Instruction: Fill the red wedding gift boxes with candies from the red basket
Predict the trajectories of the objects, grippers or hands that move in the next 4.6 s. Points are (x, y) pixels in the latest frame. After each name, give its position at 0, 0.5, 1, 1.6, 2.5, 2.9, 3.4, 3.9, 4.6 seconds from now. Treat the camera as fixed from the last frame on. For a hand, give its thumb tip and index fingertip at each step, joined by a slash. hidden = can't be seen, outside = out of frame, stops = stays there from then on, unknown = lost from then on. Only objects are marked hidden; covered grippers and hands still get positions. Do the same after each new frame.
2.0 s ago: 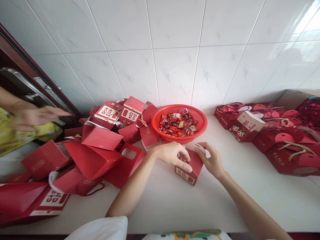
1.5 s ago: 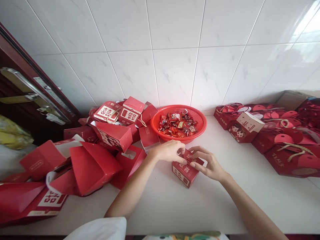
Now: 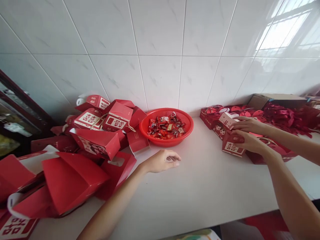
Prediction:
small red gift box with double-happiness print: (234, 145) (235, 147) (233, 143) (222, 129) stops
red gift box with cartoon bride and groom: (98, 143) (98, 143) (98, 143) (98, 143) (109, 143) (122, 140) (164, 148) (160, 156) (164, 167)
left hand: (180, 164)/(181, 162) (173, 162)/(175, 158) (132, 131)/(133, 129) (96, 137)/(99, 132) (107, 133)/(109, 128) (111, 127)/(113, 120) (151, 134)/(152, 129) (153, 138)/(157, 142) (160, 147)/(165, 152)
right hand: (236, 126)/(234, 133) (237, 144)/(236, 144) (230, 141)/(238, 138) (219, 128)/(229, 120) (112, 141)/(119, 127) (131, 137)/(136, 124) (178, 155)/(177, 142) (174, 166)/(172, 155) (169, 149)/(172, 152)

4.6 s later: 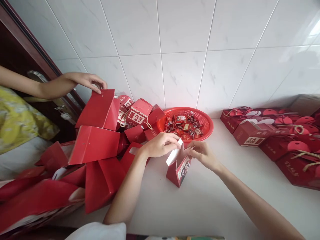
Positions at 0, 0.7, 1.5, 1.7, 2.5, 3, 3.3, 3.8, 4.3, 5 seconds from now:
left hand: (177, 146)/(181, 152) (177, 145)/(182, 147) (178, 129)/(181, 128) (174, 128)/(177, 127) (181, 133)/(182, 120) (181, 133)/(181, 128) (183, 126)/(184, 125) (184, 121)/(190, 117) (186, 125)/(191, 122) (186, 130)/(186, 128)
right hand: (185, 150)/(188, 153) (188, 152)/(196, 158) (192, 135)/(191, 126) (193, 132)/(192, 129) (195, 123)/(193, 124) (194, 121)/(193, 122) (195, 119)/(194, 119) (196, 117)/(193, 115) (195, 112)/(198, 115) (201, 113)/(202, 113)

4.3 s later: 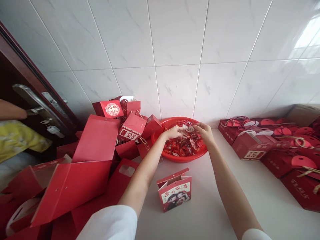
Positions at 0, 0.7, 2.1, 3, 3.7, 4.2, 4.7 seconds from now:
left hand: (183, 138)/(188, 135) (183, 143)/(183, 141) (172, 142)/(173, 141) (198, 124)/(196, 124) unknown
right hand: (192, 125)/(195, 127) (197, 126)/(199, 126) (195, 127)/(196, 127) (194, 126)/(197, 125) (203, 123)/(207, 125) stops

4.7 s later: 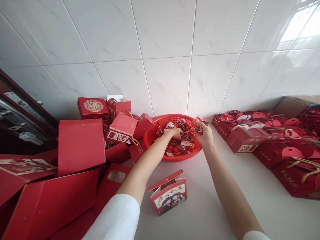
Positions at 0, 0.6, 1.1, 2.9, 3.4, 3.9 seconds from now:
left hand: (179, 141)/(182, 138) (176, 125)/(179, 128) (167, 128)/(166, 129) unknown

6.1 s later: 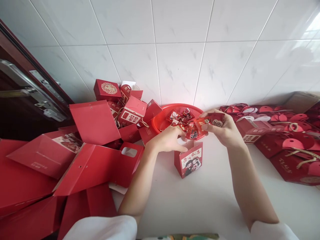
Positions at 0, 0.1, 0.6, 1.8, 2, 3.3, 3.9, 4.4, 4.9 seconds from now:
red gift box with cartoon bride and groom: (189, 161) (190, 160) (191, 162) (192, 160) (192, 160) (194, 145) (192, 147) stops
handful of wrapped candies: (204, 126) (204, 127) (192, 141) hidden hidden hidden hidden hidden hidden
left hand: (188, 150)/(189, 145) (189, 155)/(191, 144) (188, 160)/(191, 142) (188, 159)/(191, 140) (187, 158)/(192, 142) (186, 129)/(187, 113) (185, 128)/(186, 122) (187, 125)/(186, 117) (188, 125)/(188, 119)
right hand: (201, 126)/(202, 118) (202, 128)/(202, 119) (193, 142)/(190, 137) (191, 133)/(196, 132) (190, 138)/(192, 138) (203, 123)/(202, 125) (203, 119)/(201, 127) (200, 124)/(199, 126) (201, 124)/(201, 130)

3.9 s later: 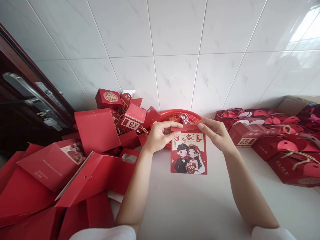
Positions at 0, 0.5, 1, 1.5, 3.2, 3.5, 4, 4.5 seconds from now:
red gift box with cartoon bride and groom: (189, 151) (191, 151) (189, 151) (199, 148) (256, 152) stops
red gift box with plain back and punched flap: (90, 179) (90, 179) (90, 179) (90, 179) (90, 179) (86, 181) (104, 173) (200, 164)
left hand: (183, 133)/(183, 128) (184, 130)/(183, 123) (185, 130)/(185, 124) (186, 128)/(184, 125) outside outside (235, 235)/outside (184, 166)/(199, 163)
right hand: (199, 124)/(197, 132) (196, 129)/(196, 131) (197, 129)/(198, 134) (208, 126)/(208, 130) (127, 165)/(118, 156) (102, 167)/(84, 169) (122, 152)/(122, 154) (188, 135)/(193, 141)

